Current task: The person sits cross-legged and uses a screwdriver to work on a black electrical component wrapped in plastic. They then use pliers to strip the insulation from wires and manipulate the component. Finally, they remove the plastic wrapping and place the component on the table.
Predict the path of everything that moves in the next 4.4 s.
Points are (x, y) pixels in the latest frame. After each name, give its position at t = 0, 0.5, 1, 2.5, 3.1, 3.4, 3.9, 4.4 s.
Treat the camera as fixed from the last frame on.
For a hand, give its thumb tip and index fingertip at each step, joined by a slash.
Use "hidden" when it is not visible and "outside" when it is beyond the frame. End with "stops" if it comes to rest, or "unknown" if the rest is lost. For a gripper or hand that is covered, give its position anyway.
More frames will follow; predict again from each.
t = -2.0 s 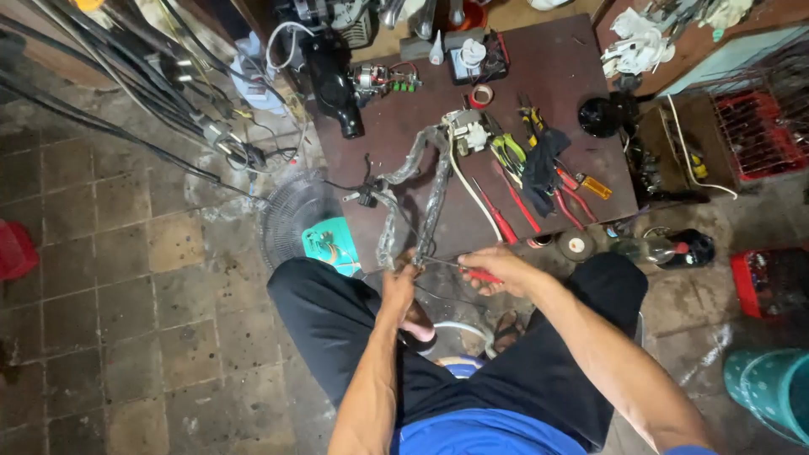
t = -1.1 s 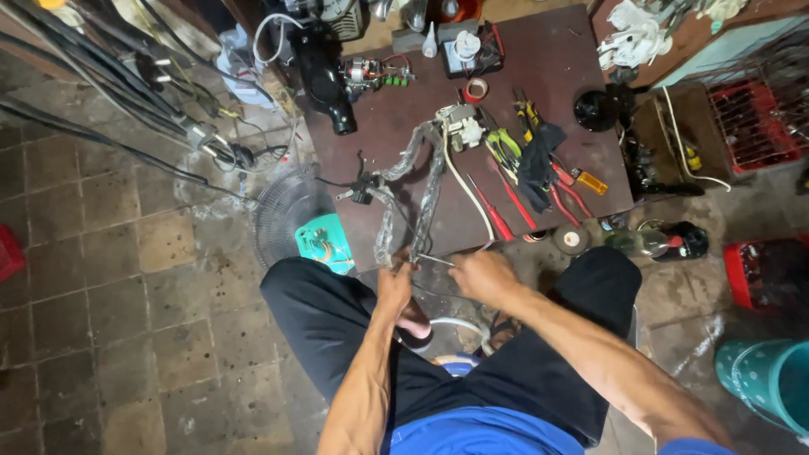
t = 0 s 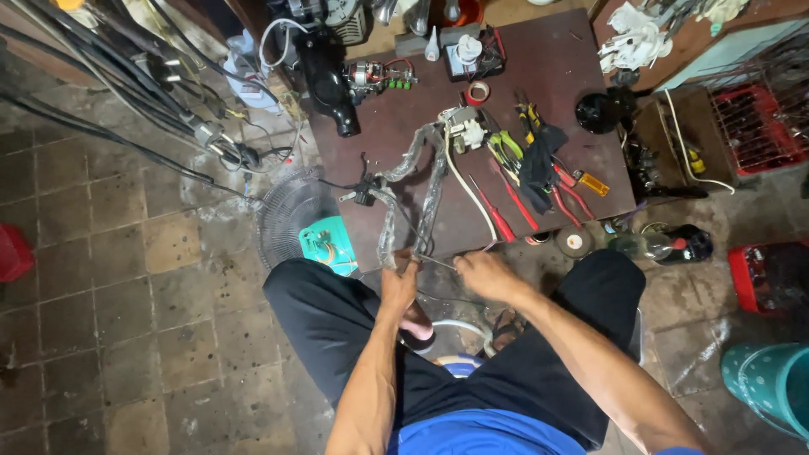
red-handled screwdriver with steel shaft: (455, 268) (452, 261) (453, 261) (481, 267) (481, 277) (484, 272) (495, 278) (484, 209)
right hand: (456, 262)/(460, 277) (454, 269)/(451, 263) (459, 267)/(458, 261) (446, 266)/(440, 255) (428, 262)/(420, 259) (421, 261)/(430, 264) (424, 259)/(428, 263) (423, 191)/(425, 195)

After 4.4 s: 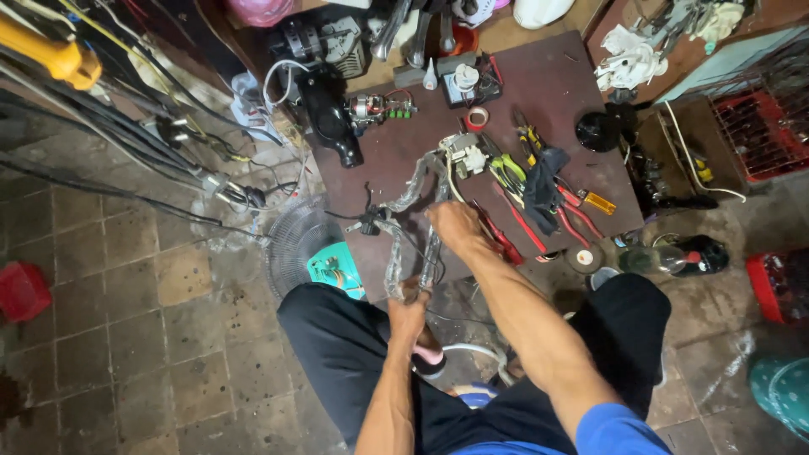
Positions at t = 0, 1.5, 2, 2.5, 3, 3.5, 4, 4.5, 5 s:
plastic-wrapped handlebar: (415, 227) (431, 235) (438, 247) (439, 252) (442, 253) (449, 258) stops
red-handled screwdriver with steel shaft: (490, 234) (503, 296) (497, 255) (477, 234) (474, 233) (490, 244) (479, 229) (492, 239) (492, 226)
left hand: (428, 291)/(420, 278) (421, 188)/(417, 188) (427, 206)/(426, 190) (430, 216)/(429, 196) (432, 217)/(431, 197) (441, 221)/(438, 202) (447, 222)/(441, 204) stops
right hand: (428, 219)/(430, 222) (496, 285)/(495, 270) (498, 265)/(489, 246) (477, 240)/(464, 229) (474, 239)/(461, 229) (478, 231)/(469, 238) (494, 245)/(478, 227) (487, 229)/(485, 247) (478, 233)/(483, 215)

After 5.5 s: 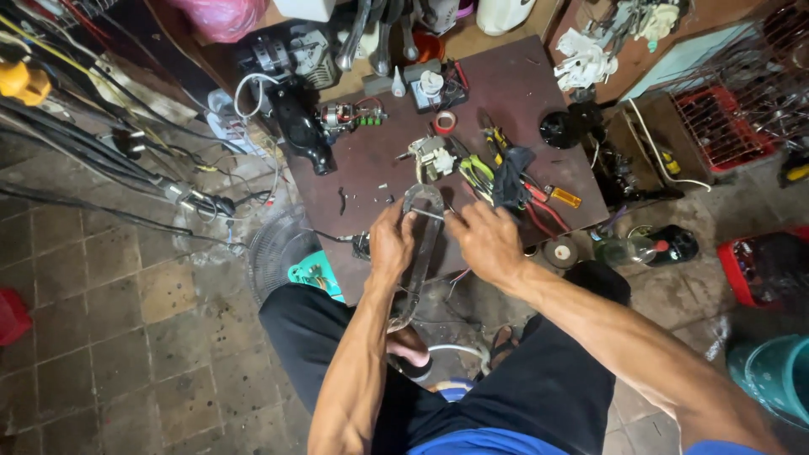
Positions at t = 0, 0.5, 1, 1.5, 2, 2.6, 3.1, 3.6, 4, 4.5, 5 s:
red-handled screwdriver with steel shaft: (446, 219) (454, 223) (455, 218) (461, 221) (452, 218) (460, 217) (479, 214) (488, 220) (454, 215) (453, 214) (473, 244)
left hand: (414, 213)/(409, 197) (415, 213)/(412, 196) (417, 212)/(412, 197) (418, 212)/(413, 197) (421, 214)/(418, 198) (423, 215)/(420, 190) (425, 217)/(430, 205) (432, 214)/(429, 206) (438, 216)/(434, 207) (437, 215)/(436, 208) (363, 198)/(359, 196)
right hand: (456, 230)/(450, 220) (456, 235)/(454, 223) (457, 230)/(465, 224) (464, 227)/(467, 209) (469, 233)/(455, 217) (466, 220)/(471, 217) (451, 214)/(454, 212) (450, 220)/(452, 220) (446, 237)/(455, 217) (447, 232)/(456, 228) (476, 249)/(471, 262)

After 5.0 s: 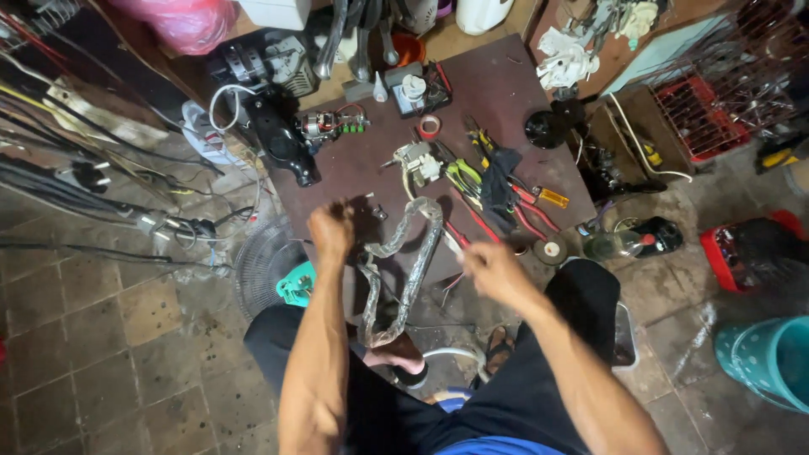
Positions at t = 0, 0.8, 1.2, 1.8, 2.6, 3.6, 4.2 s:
plastic-wrapped handlebar: (401, 269) (419, 271) stops
red-handled screwdriver with steel shaft: (465, 255) (478, 270) (477, 256) (477, 257) (479, 253) (479, 249) (486, 259)
small black clamp piece: (348, 211) (366, 215) stops
left hand: (350, 211)/(346, 209) (434, 202)/(418, 198) (429, 206)/(425, 201) (438, 206)/(433, 205) stops
right hand: (469, 261)/(464, 273) (481, 284)/(474, 266) (478, 263)/(469, 250) (476, 262)/(468, 250) (480, 259)/(470, 250) stops

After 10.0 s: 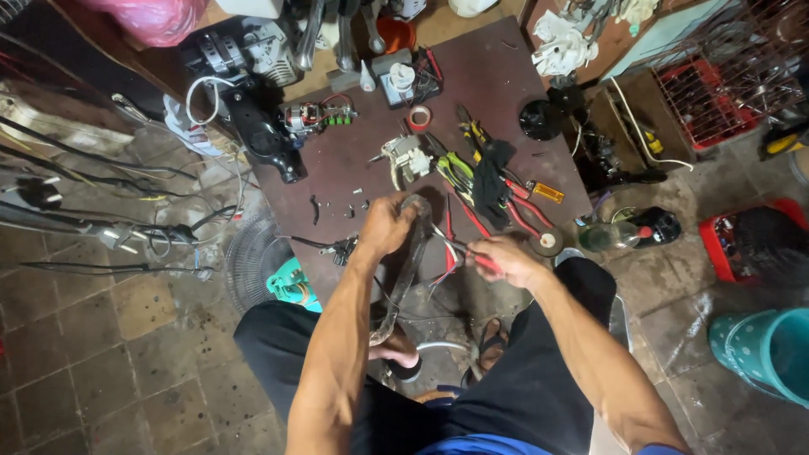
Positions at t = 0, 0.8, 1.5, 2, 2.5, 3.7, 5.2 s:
plastic-wrapped handlebar: (404, 268) (405, 270) (404, 269) (404, 267) (403, 269) (396, 275) (375, 287)
red-handled screwdriver with steel shaft: (473, 255) (468, 251) (469, 244) (467, 241) (466, 242) (456, 246) (476, 295)
left hand: (419, 206)/(421, 203) (420, 208)/(421, 202) (420, 206)/(421, 202) (421, 207)/(422, 202) (422, 203)/(422, 197) (407, 199)/(396, 188) (441, 287)/(443, 284)
right hand: (470, 245)/(470, 253) (469, 258)/(473, 252) (460, 250)/(463, 244) (455, 252)/(453, 245) (440, 244)/(440, 231) (432, 239)/(433, 240) (455, 279)/(445, 264)

